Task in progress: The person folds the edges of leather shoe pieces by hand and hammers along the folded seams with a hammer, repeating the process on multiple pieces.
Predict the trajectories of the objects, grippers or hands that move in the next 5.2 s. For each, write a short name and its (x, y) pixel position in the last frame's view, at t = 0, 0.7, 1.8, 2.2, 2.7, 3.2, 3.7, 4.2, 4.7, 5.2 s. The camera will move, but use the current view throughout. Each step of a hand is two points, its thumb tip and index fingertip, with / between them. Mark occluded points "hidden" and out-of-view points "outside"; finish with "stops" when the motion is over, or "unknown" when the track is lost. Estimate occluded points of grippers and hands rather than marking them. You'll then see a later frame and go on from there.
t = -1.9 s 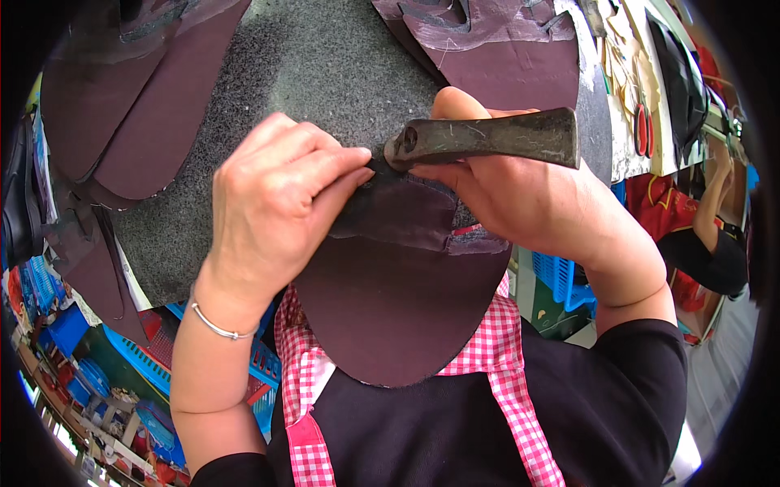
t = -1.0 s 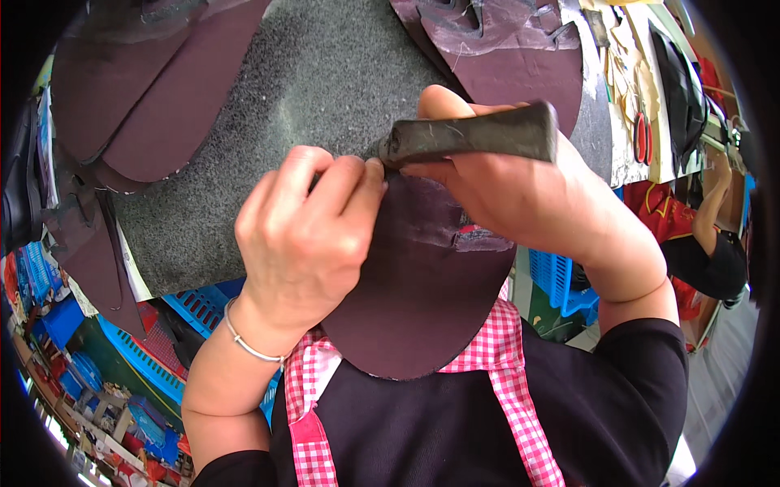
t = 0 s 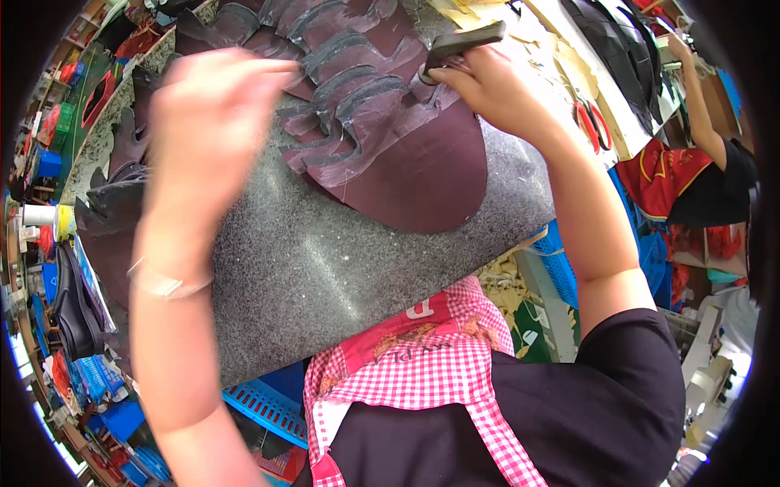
metal hammer: (463, 44) (452, 46) (394, 237) (386, 236) (368, 244) (356, 250) (343, 274) (411, 218) (396, 221) (392, 218)
maroon leather shoe piece: (412, 164) (393, 319) (370, 323) (369, 322) (369, 325) (370, 327) (375, 335) (381, 314) stops
left hand: (272, 79)/(277, 64) (375, 343)/(358, 340) (309, 281)/(307, 271) (310, 291)/(305, 280) (308, 307)/(303, 297) (308, 317)/(301, 308) (309, 321)/(300, 316) (332, 255)/(331, 247) (331, 274)/(328, 265) (331, 280)/(322, 270)
right hand: (431, 74)/(447, 67) (430, 77)/(451, 70) (362, 266)/(360, 252) (351, 270)/(354, 255) (344, 277)/(338, 266) (333, 282)/(333, 268) (329, 289)/(326, 284) (384, 257)/(387, 239) (365, 254)/(370, 230) (358, 260)/(371, 227)

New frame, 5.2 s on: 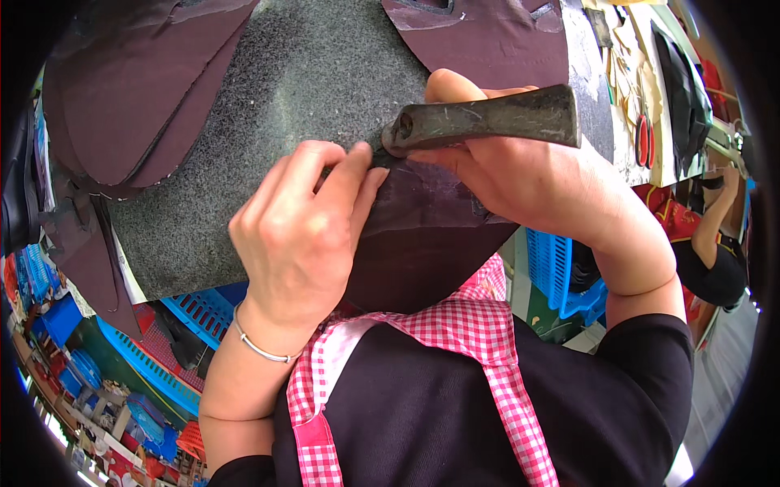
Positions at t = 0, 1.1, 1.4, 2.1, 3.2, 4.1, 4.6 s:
metal hammer: (483, 122) (446, 130) (522, 103) outside (485, 130) (468, 76) (468, 76)
maroon leather shoe piece: (417, 234) (420, 239) (349, 198) (114, 100) stops
maroon leather shoe piece: (494, 39) (494, 39) (494, 39) (480, 88) (406, 235) (390, 250) (396, 249)
left hand: (364, 172)/(361, 154) (374, 191)/(339, 156) (287, 165)/(230, 170) (496, 33)/outside (359, 140)/(357, 130) (359, 202)/(367, 115) (362, 199)/(370, 108)
right hand: (418, 156)/(445, 123) (418, 158)/(423, 137) (476, 121)/(479, 89) outside (475, 120)/(477, 98) (382, 173)/(384, 151) (381, 150)/(385, 130)

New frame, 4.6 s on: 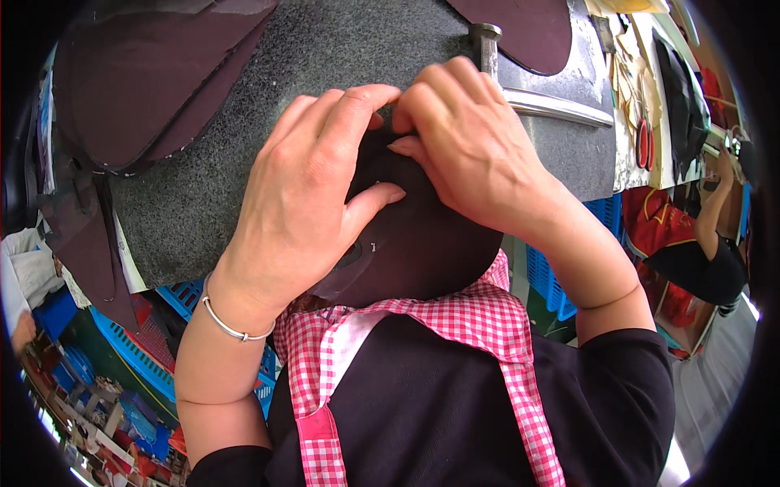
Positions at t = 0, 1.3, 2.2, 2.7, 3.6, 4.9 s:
metal hammer: (490, 71) (486, 130) (486, 106) (419, 121) (507, 87) (515, 124)
maroon leather shoe piece: (412, 237) (404, 233) (431, 210) (415, 219) (406, 213) (421, 227)
left hand: (381, 186)/(397, 96) (360, 153)/(369, 138) (387, 152)/(371, 156) (359, 177)/(354, 166) (345, 130)/(349, 126) (403, 150)/(415, 133)
right hand: (401, 140)/(407, 119) (441, 153)/(445, 132) (450, 130)/(456, 116) (391, 154)/(415, 124) (465, 131)/(461, 120) (468, 147)/(477, 128)

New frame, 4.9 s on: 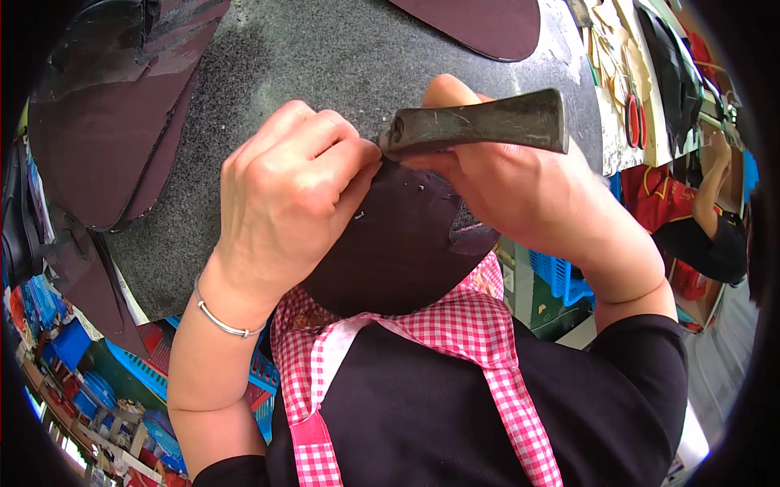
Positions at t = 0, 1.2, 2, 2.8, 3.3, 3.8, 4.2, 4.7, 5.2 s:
metal hammer: (475, 125) (439, 140) outside outside outside hidden (446, 4) (431, 97) (427, 111)
maroon leather shoe piece: (392, 241) (389, 245) (86, 120) stops
maroon leather shoe piece: (481, 24) (481, 24) outside (537, 306) (396, 224) (402, 251) (407, 256) (421, 274) (426, 275)
stack of maroon leather pieces: outside outside outside outside outside (550, 59) (505, 45) stops
left hand: (360, 170)/(367, 152) (356, 186)/(328, 172) outside (536, 334)/(533, 163) (343, 157)/(340, 117) (348, 184)/(354, 154) (349, 214)/(363, 199) (378, 258)/(395, 265) (376, 251)/(395, 226)
right hand: (426, 158)/(434, 136) (405, 165)/(404, 119) unknown

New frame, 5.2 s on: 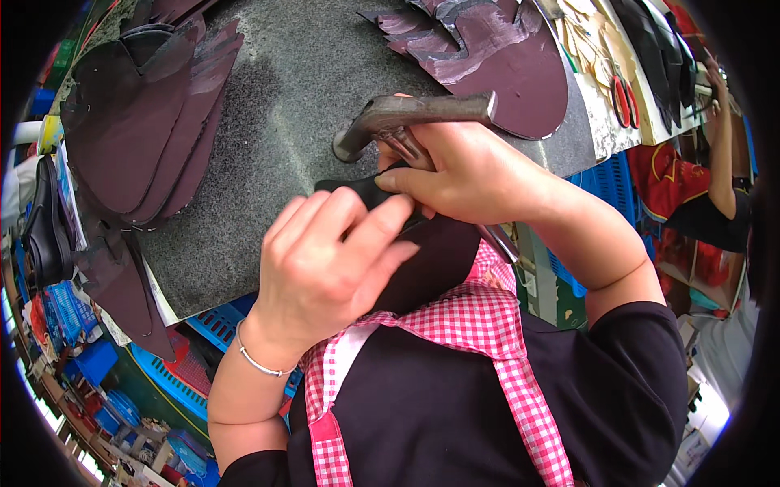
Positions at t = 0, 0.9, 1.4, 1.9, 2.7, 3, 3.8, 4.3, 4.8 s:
metal hammer: (408, 113) (524, 40) (451, 155) (440, 145) (404, 145) (400, 153) (364, 152) (407, 118) (424, 120)
maroon leather shoe piece: (427, 256) (410, 239) (392, 242) (386, 242) (384, 243) (385, 245) (386, 250) (373, 236) (393, 238)
left hand: (381, 239)/(394, 213) (358, 185)/(374, 180) (349, 162)/(348, 153) (340, 174)/(346, 159) (331, 190)/(334, 176) (328, 200)/(325, 186) (315, 232)/(311, 218) (308, 171)/(307, 166) (338, 182)/(338, 172)
right hand: (390, 171)/(384, 144) (454, 91)/(454, 58) (418, 192)/(417, 162) (398, 175)/(410, 156) (378, 173)/(391, 143) (378, 176)/(372, 161) (349, 185)/(343, 170) (391, 176)/(405, 157) (389, 163)/(400, 140)

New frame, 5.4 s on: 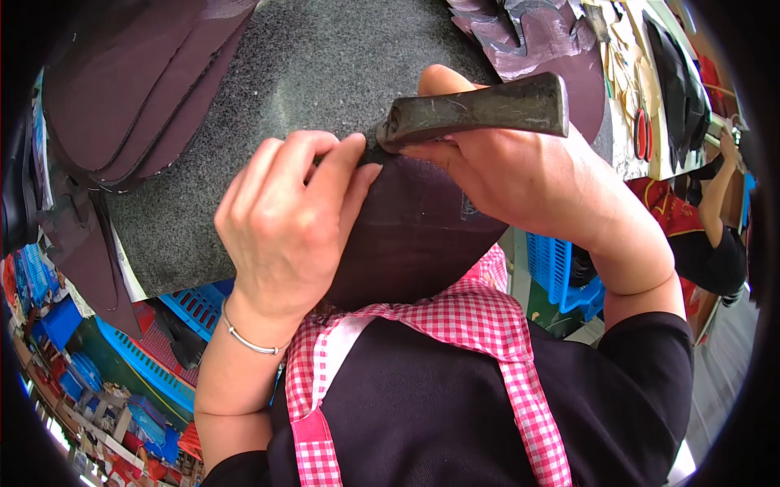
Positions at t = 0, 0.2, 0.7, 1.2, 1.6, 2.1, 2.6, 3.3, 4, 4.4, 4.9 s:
metal hammer: (473, 112) (479, 110) (451, 173) (624, 125) (615, 92) (631, 101) stops
maroon leather shoe piece: (412, 231) (415, 233) (411, 250) (146, 99) (301, 45) stops
maroon leather shoe piece: (567, 63) (567, 63) (567, 63) (567, 63) (567, 63) (567, 63) (566, 91) (577, 80) (574, 70) (575, 77) (574, 67)
left hand: (351, 166)/(353, 150) (362, 173)/(366, 155) (387, 182)/(349, 152) unknown
right hand: (420, 149)/(421, 124) (418, 148)/(420, 125) (421, 172)/(436, 147) (596, 110)/(612, 100) (612, 100)/(621, 86) (555, 179)/(566, 168) (559, 181)/(570, 175) (590, 127)/(602, 120) (549, 110)/(554, 98) (560, 248)/(562, 235) (544, 111)/(551, 108)

